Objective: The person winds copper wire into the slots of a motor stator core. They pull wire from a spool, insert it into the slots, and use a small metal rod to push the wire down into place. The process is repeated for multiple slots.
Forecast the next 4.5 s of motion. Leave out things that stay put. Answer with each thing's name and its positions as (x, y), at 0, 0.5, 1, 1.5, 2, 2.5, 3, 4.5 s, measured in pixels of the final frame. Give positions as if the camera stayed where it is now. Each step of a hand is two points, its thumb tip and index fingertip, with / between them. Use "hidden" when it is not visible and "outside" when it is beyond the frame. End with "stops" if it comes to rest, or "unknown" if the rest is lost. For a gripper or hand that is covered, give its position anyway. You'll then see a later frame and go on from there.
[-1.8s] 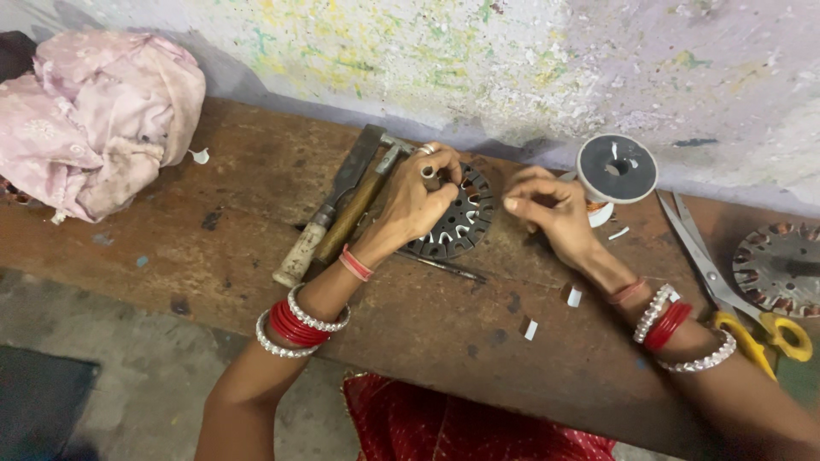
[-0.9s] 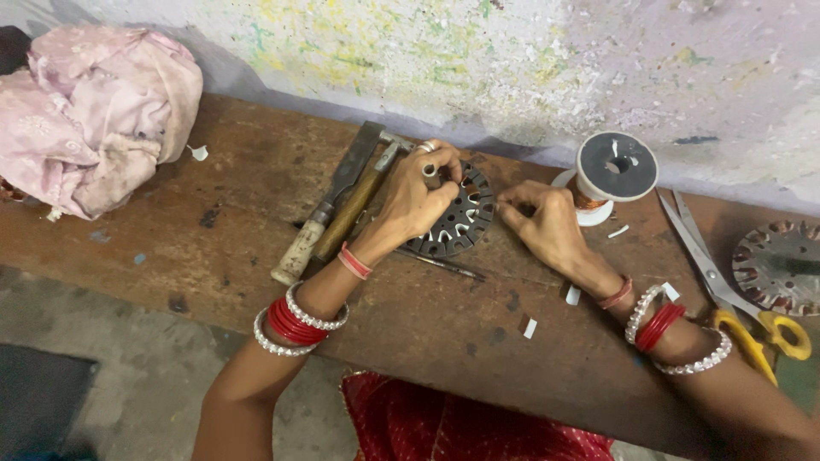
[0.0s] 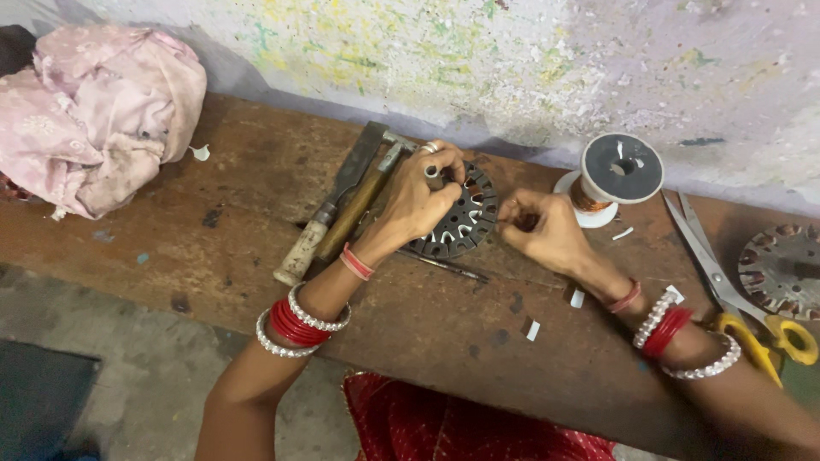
thin copper wire strand: (500, 224) (499, 202) (501, 197) (502, 193) (507, 198) (498, 202) (505, 190) (499, 202)
right hand: (505, 230)/(503, 224) (507, 207)/(506, 199) (504, 199)/(503, 197) (508, 194)/(509, 195) (514, 197)/(506, 201) (504, 203)/(502, 195) (509, 191)/(505, 192) (505, 204)/(504, 191)

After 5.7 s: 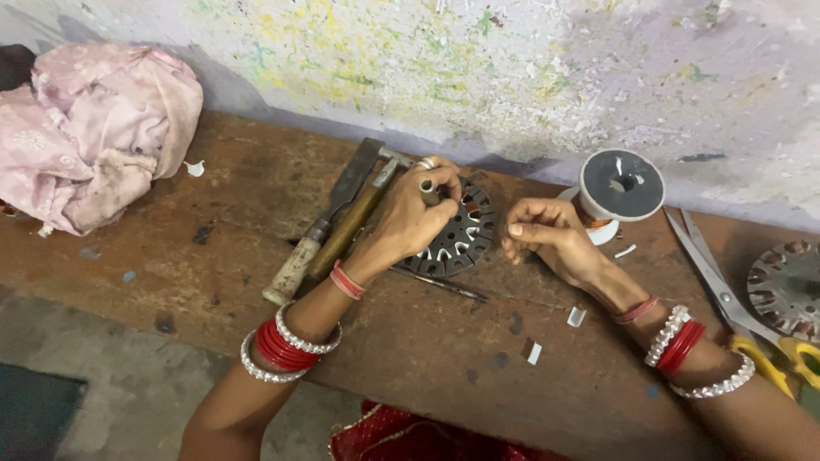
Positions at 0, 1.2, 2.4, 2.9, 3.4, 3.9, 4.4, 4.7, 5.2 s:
thin copper wire strand: (506, 227) (500, 221) (508, 227) (498, 229) (500, 210) (512, 203) (510, 215) (496, 229) (498, 230)
right hand: (513, 230)/(511, 235) (513, 224)/(506, 219) (518, 231)/(514, 233) (504, 230)/(501, 219) (506, 212)/(505, 210) (521, 203)/(511, 205) (519, 213)/(512, 220) (502, 233)/(503, 230) (504, 230)/(503, 225)

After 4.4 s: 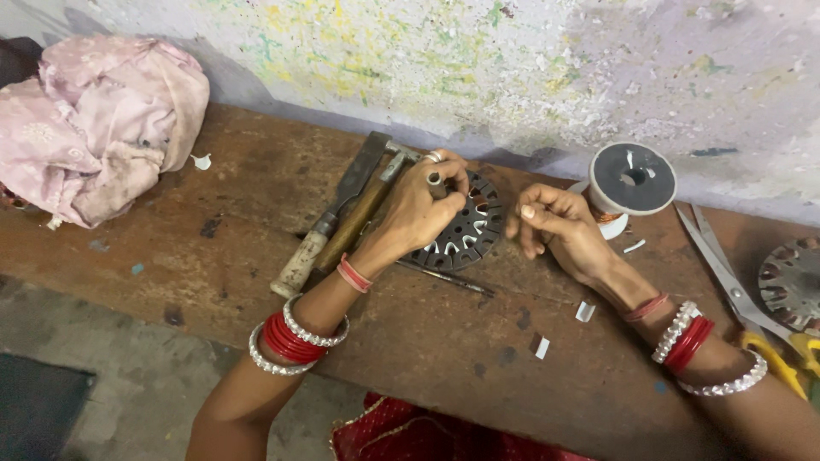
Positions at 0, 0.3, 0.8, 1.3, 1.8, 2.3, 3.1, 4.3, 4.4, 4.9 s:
thin copper wire strand: (518, 210) (503, 224) (505, 225) (513, 206) (523, 200) (507, 226) (525, 215) (504, 215) (505, 214) (514, 202)
right hand: (528, 208)/(520, 215) (509, 229)/(510, 226) (511, 226)/(510, 220) (518, 209)/(517, 206) (535, 201)/(527, 206) (517, 228)/(508, 221) (537, 217)/(533, 225) (513, 220)/(512, 212) (514, 219)/(515, 211) (521, 205)/(521, 202)

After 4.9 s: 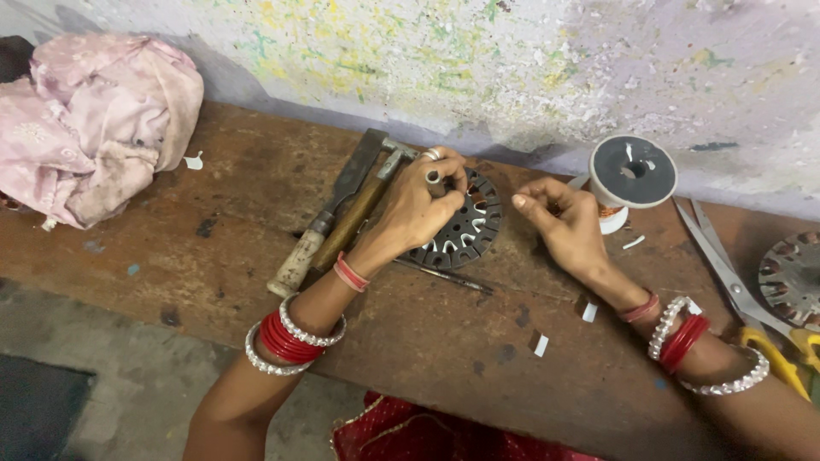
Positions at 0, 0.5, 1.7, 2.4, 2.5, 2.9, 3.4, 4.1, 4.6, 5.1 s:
thin copper wire strand: (512, 199) (516, 210) (504, 221) (503, 209) (502, 207) (502, 203) (503, 204) (505, 213) (511, 201) (518, 216)
right hand: (520, 201)/(520, 198) (524, 209)/(520, 217) (512, 222)/(510, 225) (511, 210)/(512, 201) (508, 212)/(509, 203) (509, 207)/(508, 202) (510, 208)/(509, 202) (511, 215)/(508, 205) (517, 204)/(516, 201) (528, 221)/(523, 223)

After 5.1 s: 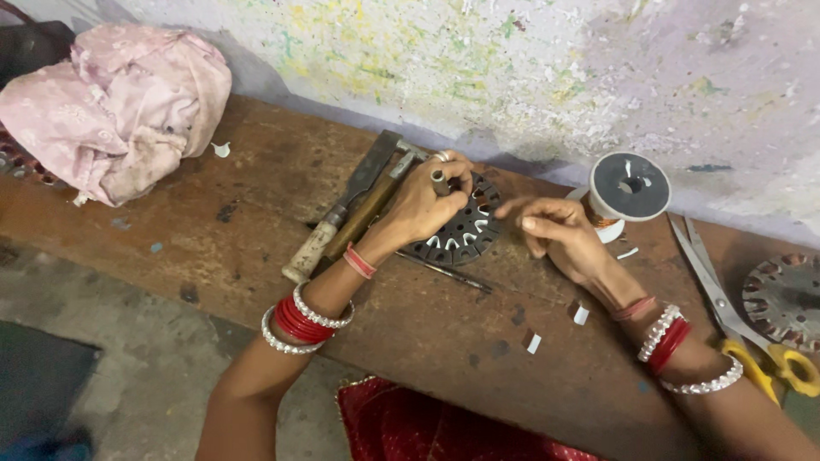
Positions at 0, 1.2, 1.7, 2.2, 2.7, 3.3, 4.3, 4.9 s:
thin copper wire strand: (518, 220) (507, 209) (506, 206) (510, 210) (513, 209) (515, 220) (523, 198) (491, 246)
right hand: (526, 226)/(521, 227) (512, 212)/(511, 208) (512, 209)/(513, 206) (515, 212)/(515, 210) (519, 210)/(515, 211) (521, 221)/(517, 229) (531, 200)/(530, 195) (499, 257)/(496, 248)

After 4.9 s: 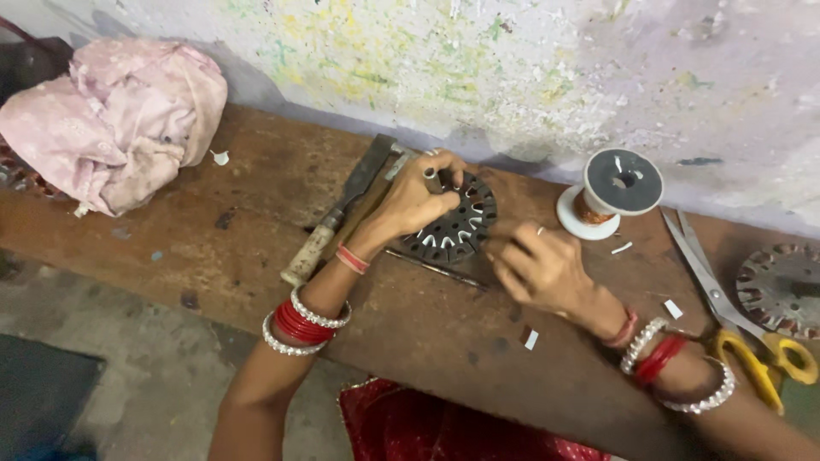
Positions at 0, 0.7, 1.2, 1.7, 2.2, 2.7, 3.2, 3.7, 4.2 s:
thin copper wire strand: (487, 243) (535, 233) (492, 208) (325, 199) (542, 240) (552, 226) (374, 162) (554, 210) (547, 211)
left hand: (453, 198)/(452, 182) (511, 248)/(519, 152) (424, 196)/(412, 166) (93, 140)/(136, 141) (311, 103)/(299, 76) (535, 234)/(541, 203) (233, 79)/(211, 74) (355, 107)/(358, 80) (538, 219)/(526, 156)
right hand: (495, 254)/(492, 244) (563, 233)/(544, 218) (555, 212)/(546, 195) (536, 252)/(553, 238) (552, 247)/(549, 200) (572, 224)/(558, 196) (566, 229)/(557, 214) (566, 219)/(550, 203) (554, 215)/(535, 204)

